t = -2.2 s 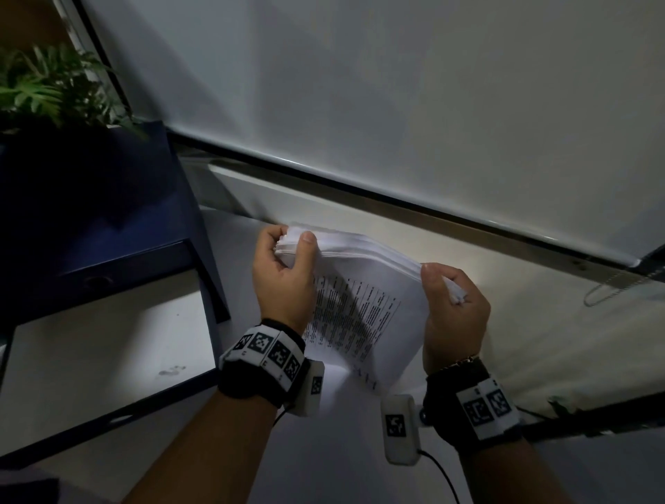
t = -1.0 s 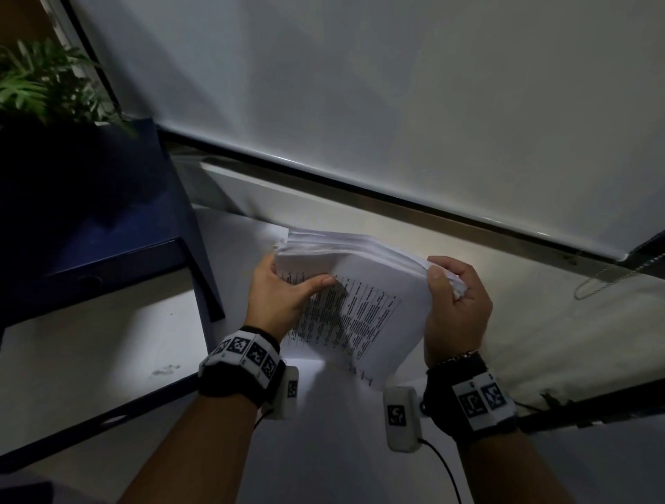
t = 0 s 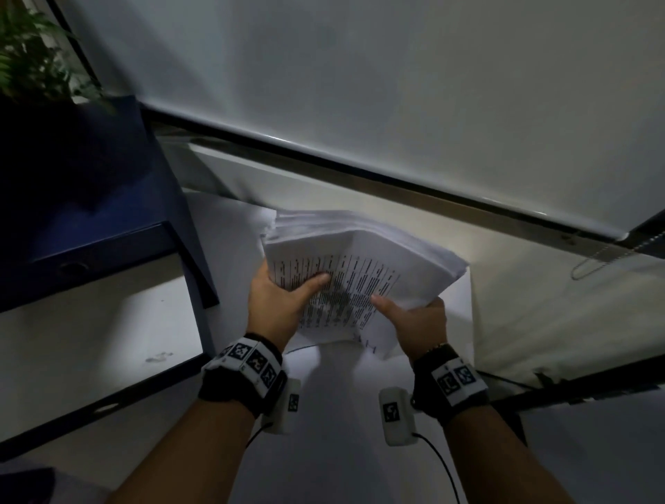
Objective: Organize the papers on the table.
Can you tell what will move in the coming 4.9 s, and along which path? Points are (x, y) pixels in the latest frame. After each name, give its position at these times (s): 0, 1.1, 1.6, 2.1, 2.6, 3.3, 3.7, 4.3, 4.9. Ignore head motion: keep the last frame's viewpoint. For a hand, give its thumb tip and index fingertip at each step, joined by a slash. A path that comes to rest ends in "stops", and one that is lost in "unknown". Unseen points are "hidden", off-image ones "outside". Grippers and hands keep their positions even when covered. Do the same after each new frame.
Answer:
stack of printed papers marked H.R.: (351, 281) (344, 327) (366, 283) (345, 279) (360, 283) (354, 282) (355, 279) (361, 277) (359, 259)
left hand: (322, 277)/(304, 257) (289, 326)/(287, 318) (314, 233)/(272, 182) (307, 266)/(281, 241) (322, 259)/(287, 228) (328, 256)/(299, 223) (308, 236)/(302, 225) (338, 242)/(293, 154) (293, 247)/(288, 248)
right hand: (375, 296)/(391, 284) (387, 349)/(429, 350) (382, 262)/(394, 248) (377, 284)/(390, 268) (392, 276)/(414, 248) (430, 238)/(422, 242) (400, 263)/(421, 238) (384, 261)/(395, 266) (444, 264)/(458, 256)

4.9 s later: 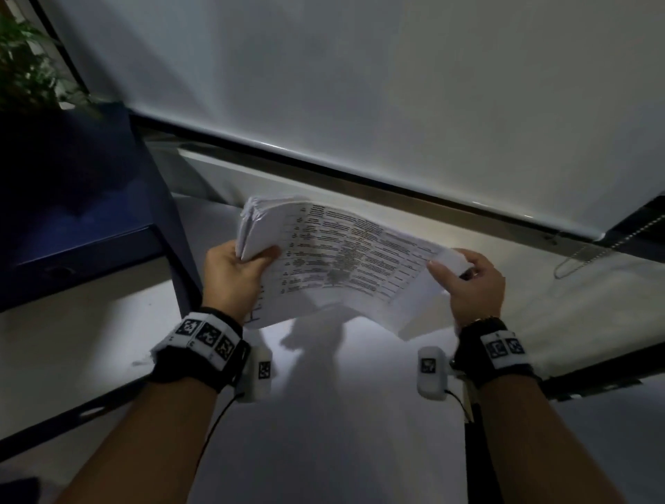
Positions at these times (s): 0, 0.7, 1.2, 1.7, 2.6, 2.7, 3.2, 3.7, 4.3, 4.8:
stack of printed papers marked H.R.: (345, 260) (344, 277) (338, 281) (345, 284) (350, 266) (342, 274) (346, 280) (343, 288) (344, 289) (349, 291)
left hand: (280, 248)/(275, 249) (282, 281)/(280, 274) (285, 274)/(270, 263) (284, 283)/(272, 279) (306, 267)/(306, 253) (305, 278)/(296, 262) (314, 270)/(304, 253) (316, 281)/(299, 261) (318, 267)/(297, 237) (323, 276)/(313, 243)
right hand: (428, 264)/(442, 256) (393, 303)/(403, 297) (396, 306)/(406, 296) (398, 309)/(405, 302) (385, 274)/(391, 278) (375, 286)/(383, 292) (382, 283)/(392, 287) (369, 289)/(383, 277) (380, 272)/(405, 252) (434, 245)/(422, 284)

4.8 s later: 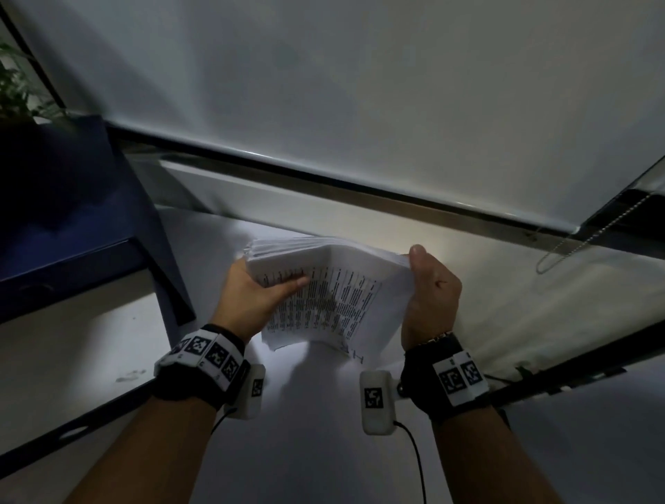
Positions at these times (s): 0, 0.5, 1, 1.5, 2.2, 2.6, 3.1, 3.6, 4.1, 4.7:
stack of printed papers marked H.R.: (332, 294) (329, 288) (326, 293) (330, 291) (314, 294) (312, 304) (311, 303) (313, 307) (311, 315) (308, 361)
left hand: (307, 281)/(296, 249) (297, 265)/(286, 241) (302, 268)/(275, 237) (286, 247)/(236, 191) (266, 294)/(252, 286) (268, 298)/(247, 285) (272, 304)/(254, 289) (267, 295)/(248, 283) (274, 309)/(268, 321) (277, 367)/(261, 357)
right hand: (412, 245)/(405, 285) (371, 269)/(384, 264) (361, 280)/(375, 272) (363, 281)/(374, 284) (374, 293)/(378, 285) (372, 297)/(379, 269) (340, 296)/(346, 266) (342, 289)/(334, 280) (350, 309)/(362, 299) (356, 363)/(359, 350)

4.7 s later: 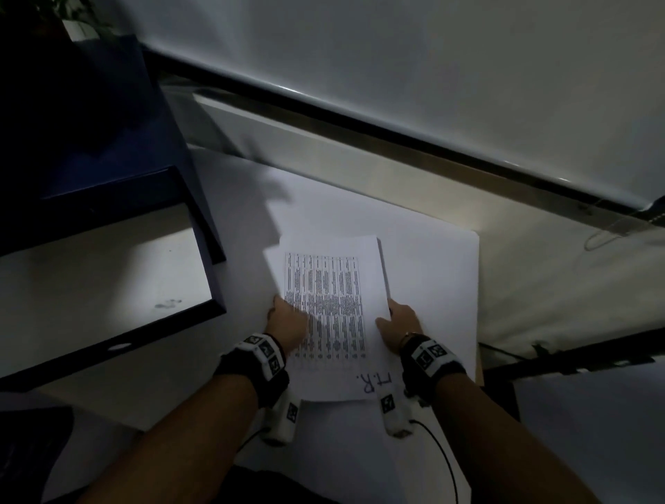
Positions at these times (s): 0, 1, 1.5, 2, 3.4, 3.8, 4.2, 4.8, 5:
stack of printed papers marked H.R.: (332, 312) (335, 314) (362, 290) (367, 226) (343, 312) stops
left hand: (303, 314)/(287, 304) (297, 319)/(286, 320) (338, 263)/(347, 255) (303, 235)/(288, 246) (296, 252)/(296, 257) (294, 242)/(298, 259) (309, 230)/(302, 242) (301, 253)/(295, 261) (301, 269)/(291, 272)
right hand: (380, 319)/(383, 307) (388, 334)/(389, 308) (359, 261)/(348, 245) (406, 219)/(417, 216) (385, 295)/(399, 274) (382, 297)/(399, 275) (386, 285)/(403, 267) (387, 290)/(400, 269) (382, 305)/(398, 283)

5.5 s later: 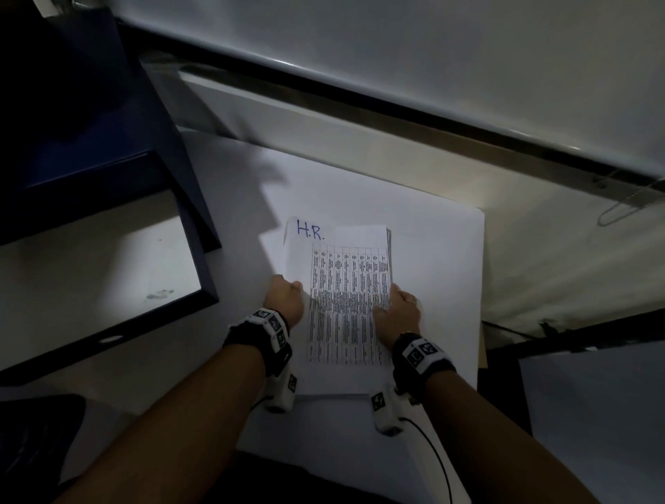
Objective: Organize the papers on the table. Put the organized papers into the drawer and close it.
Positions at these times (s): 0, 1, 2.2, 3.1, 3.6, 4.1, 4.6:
stack of printed papers marked H.R.: (338, 303) (350, 312) (346, 308) (283, 242) (95, 356) (76, 276) (91, 264)
left hand: (295, 280)/(286, 287) (298, 321)/(298, 323) (300, 347)/(287, 327) (205, 286)/(199, 272) outside outside/(5, 288) (15, 300)/(34, 272)
right hand: (377, 306)/(397, 285) (390, 306)/(395, 296) (393, 310)/(393, 296) (367, 241)/(362, 232) (186, 313)/(189, 330) (177, 268)/(181, 278) (167, 264)/(172, 263)

